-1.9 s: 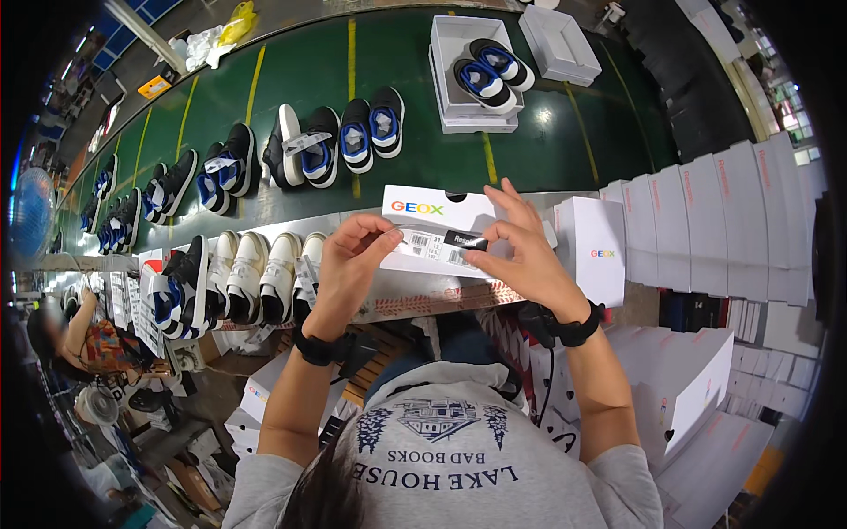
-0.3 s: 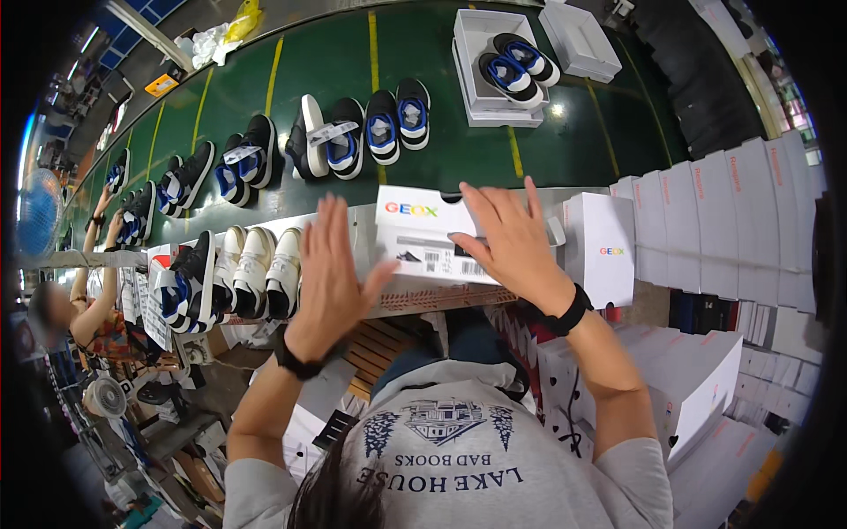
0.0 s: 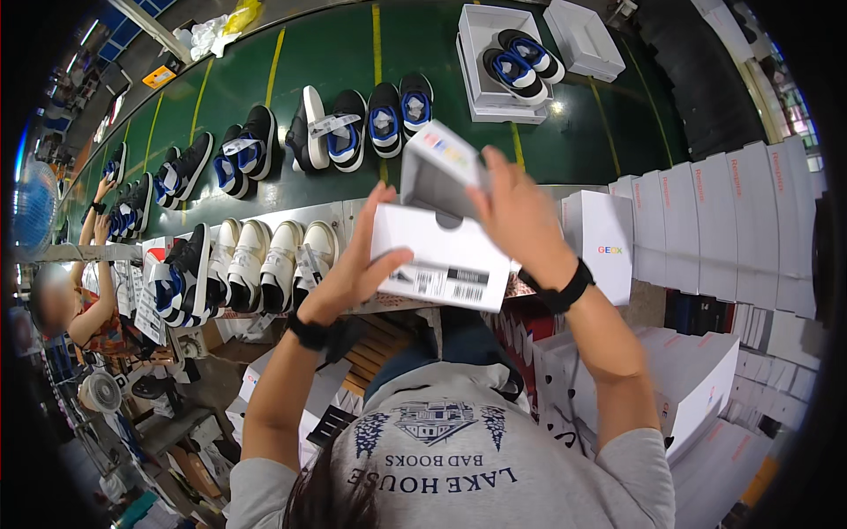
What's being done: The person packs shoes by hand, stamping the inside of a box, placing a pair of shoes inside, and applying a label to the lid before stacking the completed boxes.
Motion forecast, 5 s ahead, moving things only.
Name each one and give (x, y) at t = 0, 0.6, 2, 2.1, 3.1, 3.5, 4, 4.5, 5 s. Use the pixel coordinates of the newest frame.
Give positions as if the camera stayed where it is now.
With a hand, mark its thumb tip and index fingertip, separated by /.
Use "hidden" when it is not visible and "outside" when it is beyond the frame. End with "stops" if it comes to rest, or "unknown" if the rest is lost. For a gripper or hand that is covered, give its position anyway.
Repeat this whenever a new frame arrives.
white shoebox base: (437, 258) (383, 34) (438, 71) (438, 71) (465, 51) (510, 75) stops
white GEOX box lid: (443, 169) (458, 225) (451, 224) (451, 224) (479, 128) (512, 125) stops
barcode label: (437, 280) (413, 69) (457, 69) (457, 69) hidden hidden hidden hidden hidden
pair of black sneakers with blue lining: (400, 112) (400, 112) (441, 27) (426, 42) (474, 64) (522, 77) stops
small gray hand stamp: (550, 229) (550, 229) (538, 233) (535, 238) (545, 239) stops
white shoebox base: hidden hidden hidden hidden hidden hidden (676, 393) (636, 377) (451, 250)
white GEOX box lid: hidden hidden hidden hidden hidden hidden (716, 403) (677, 301) (440, 199)
barcode label: (335, 123) (335, 123) (335, 123) (335, 123) (335, 123) (383, 125) (438, 108) (401, 125) (464, 243)
left hand: (408, 260)/(393, 202) (354, 93)/(346, 83) (435, 13)/(428, 11) (430, 32)/(422, 29) (451, 118)/(450, 112) (357, 133)/(339, 131) (386, 113)/(386, 109) (330, 143)/(328, 133) (407, 225)/(411, 215)
right hand: (473, 194)/(495, 151) (478, 286)/(474, 283) (541, 251)/(550, 233) (539, 252)/(553, 232) (504, 131)/(494, 131) (543, 210)/(541, 194) (661, 436)/(695, 424) (737, 391)/(758, 351) (491, 246)/(479, 213)

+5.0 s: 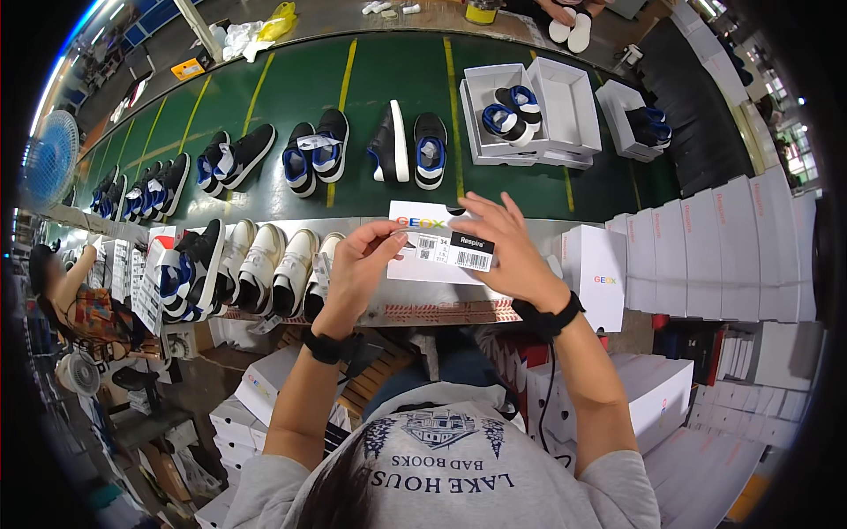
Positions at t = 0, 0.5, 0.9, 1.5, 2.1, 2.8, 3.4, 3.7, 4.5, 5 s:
small gray hand stamp: (528, 268) (528, 268) (528, 268) (528, 268) (528, 268) (528, 268) (528, 268) (525, 258) (514, 269) (508, 275)
white shoebox base: (437, 264) (434, 272) (434, 272) (434, 272) (411, 277) (333, 180) (398, 105) stops
white GEOX box lid: (430, 218) (432, 226) (432, 226) (432, 226) (404, 220) (476, 224) (434, 256) (434, 256) (436, 266) (426, 256)
barcode label: (447, 250) (449, 262) (448, 267) (406, 266) (420, 275) (350, 218) (403, 106) (403, 106) (403, 106) hidden
black sneaker with blue lining: (389, 142) (389, 142) (389, 142) (389, 142) (389, 142) (389, 142) (405, 150) (417, 145) (419, 148) (439, 96)
black sneaker with blue lining: (429, 151) (429, 151) (429, 151) (429, 151) (429, 151) (429, 151) (429, 151) (429, 151) (452, 152) (476, 66)
left hand: (399, 237)/(403, 229) (402, 259)/(406, 249) (400, 266)/(408, 255) (454, 310)/(461, 270) (387, 235)/(356, 192) (278, 205)/(260, 197) (387, 160)/(377, 146) (418, 161)/(420, 154) (452, 184)/(448, 170) (463, 56)/(458, 66)
right hand: (473, 263)/(464, 231) (478, 275)/(495, 268) (477, 279)/(496, 269) (469, 236)/(458, 207) (428, 245)/(435, 200) (495, 291)/(503, 273) (492, 311)/(504, 304) (520, 268)/(530, 252) (411, 309)/(408, 300) (505, 283)/(519, 265)

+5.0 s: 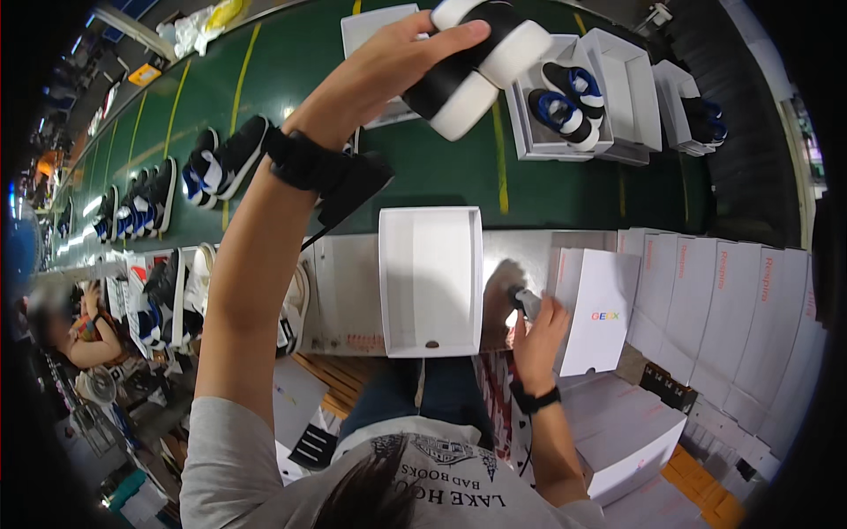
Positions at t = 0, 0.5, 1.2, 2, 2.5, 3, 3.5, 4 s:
small gray hand stamp: (525, 302) (505, 305) stops
white shoebox base: (377, 53) (377, 53) (434, 26) (431, 87) (467, 108) (486, 108) (485, 86) (485, 86)
white GEOX box lid: (430, 280) (423, 276) (447, 149) (441, 125) stops
black sneaker with blue lining: (443, 90) (412, 75) (439, 53) (443, 136) (489, 153) (498, 155) (499, 112) (499, 112)
black sneaker with blue lining: (503, 42) (444, 54) (444, 54) (468, 33) (503, 50) (505, 88) (509, 68) (509, 68)
barcode label: (312, 142) (312, 142) (312, 142) (312, 142) (312, 142) (312, 142) (312, 142) (365, 157)
left hand: (482, 29)/(474, 40) (386, 81)/(380, 62) (412, 100)/(402, 91) (408, 185)/(403, 174) (456, 199)/(443, 191) (466, 194)/(456, 182) (368, 134)/(362, 120) (343, 156)/(344, 150)
right hand: (521, 316)/(539, 298) (469, 338)/(473, 323) (476, 208)/(477, 204) (480, 52)/(497, 53) (537, 68)/(542, 51) (512, 113)/(502, 96) (526, 241)/(527, 202) (592, 470)/(621, 461)

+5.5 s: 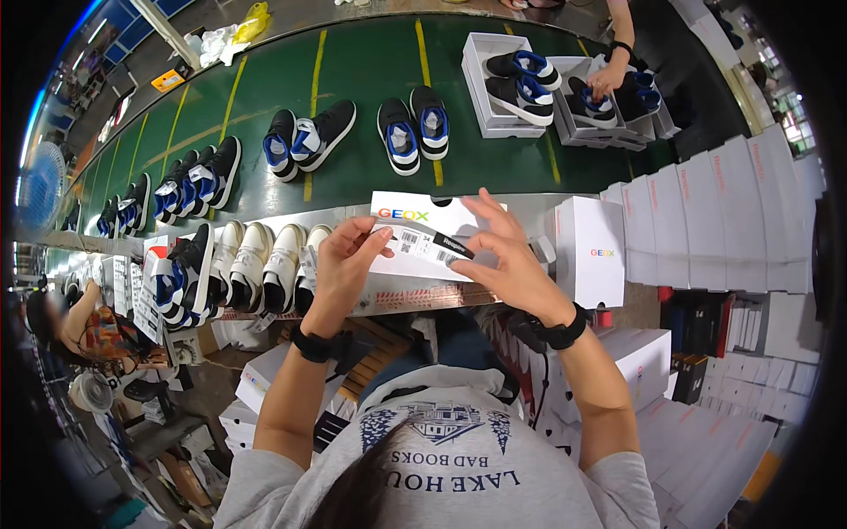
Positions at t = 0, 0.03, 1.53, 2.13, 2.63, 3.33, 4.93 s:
small gray hand stamp: (543, 249) (543, 249) (543, 249) (543, 249) (543, 249) (520, 248) hidden
white shoebox base: (423, 261) (423, 261) (423, 261) (423, 261) (406, 283) (357, 239) (465, 220)
white GEOX box lid: (426, 214) (426, 214) (426, 214) (387, 217) (471, 161) (451, 238) (414, 233)
barcode label: (430, 246) (430, 247) (437, 264) (392, 263) (409, 339) hidden hidden
left hand: (384, 231)/(387, 227) (383, 234)/(385, 229) (421, 284)/(426, 252) (341, 226)/(304, 193) (370, 323)/(351, 303) (433, 337)/(419, 306) (456, 303)/(457, 294)
right hand: (457, 271)/(472, 259) (459, 270)/(474, 261) (463, 231)/(467, 208) (424, 237)/(434, 197) (504, 167)/(528, 173) (522, 252)/(539, 236) (519, 170)/(524, 159)

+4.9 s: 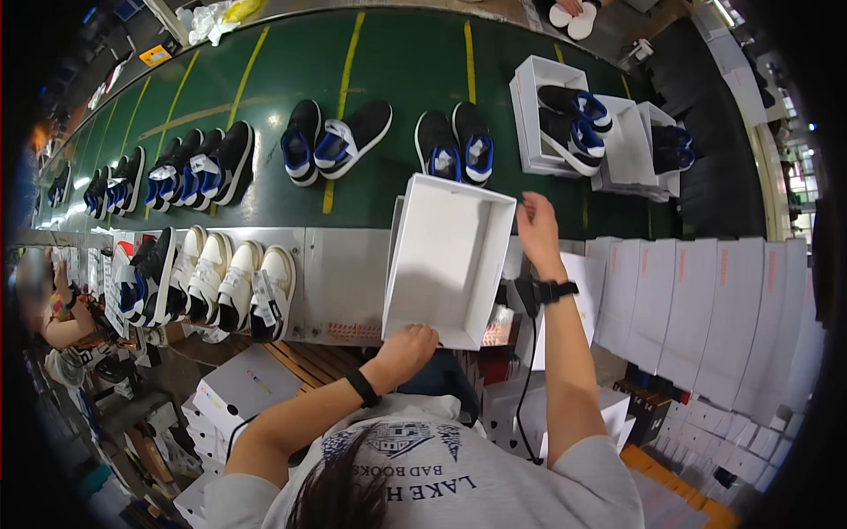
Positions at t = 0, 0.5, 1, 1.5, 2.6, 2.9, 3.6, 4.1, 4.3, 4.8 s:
white shoebox base: (450, 262) (432, 248) (441, 196) (457, 172) (477, 105) stops
white GEOX box lid: (393, 264) (386, 255) (399, 236) (415, 204) (444, 177) (456, 166) stops
pair of black sneakers with blue lining: (454, 143) (454, 142) (507, 80) (465, 211) (490, 135) stops
white shoebox base: hidden hidden hidden hidden hidden (545, 423) (527, 431) (437, 420) (372, 364) (310, 309)
white GEOX box lid: hidden hidden hidden hidden hidden (580, 438) (574, 429) (500, 408) (358, 324) (272, 287)
barcode label: (336, 140) (336, 140) (336, 140) (336, 140) (354, 139) (347, 219) (278, 291) (227, 320) (208, 357) (273, 327)
left hand: (426, 348)/(429, 338) (413, 321)/(401, 297) (423, 294)/(390, 267) (434, 249)/(417, 249) (326, 139)/(327, 136) (309, 194)/(309, 189) (258, 260)/(261, 244) (226, 277)/(232, 265) (228, 303)/(235, 290) (276, 286)/(283, 278)
right hand: (520, 214)/(528, 201) (458, 167)/(469, 145) (524, 97)/(532, 84) (482, 227)/(478, 199) (499, 324)/(511, 303) (509, 445)/(554, 431) (527, 447)/(558, 432) (532, 435)/(559, 385) (427, 353)/(416, 310) (351, 343)/(357, 304)

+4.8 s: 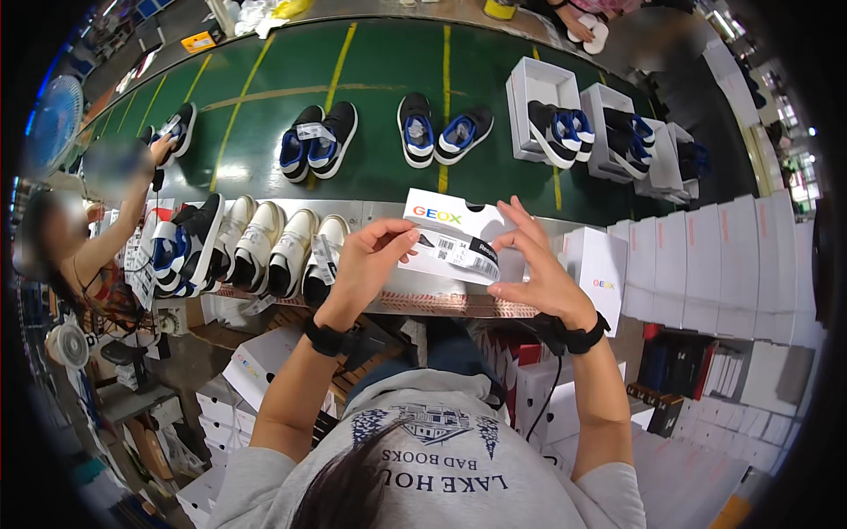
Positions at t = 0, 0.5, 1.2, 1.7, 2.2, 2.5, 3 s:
white shoebox base: (450, 258) (451, 269) (451, 269) (451, 269) (446, 272) (447, 290) (421, 55)
white GEOX box lid: (457, 216) (454, 222) (454, 222) (454, 222) (448, 216) (521, 186) (486, 235)
barcode label: (457, 253) (462, 266) (458, 265) (462, 269) (448, 275) (443, 340) (420, 96)
left hand: (412, 235)/(416, 231) (415, 255)/(418, 247) (413, 261)/(411, 247) (448, 307)/(454, 261) (419, 224)/(382, 175) (404, 314)/(387, 289) (385, 85)/(387, 76)
right hand: (489, 290)/(498, 252) (493, 276)/(509, 273) (493, 274)/(510, 264) (487, 241)/(490, 208) (464, 241)/(472, 197) (557, 202)/(580, 180) (483, 301)/(480, 295)

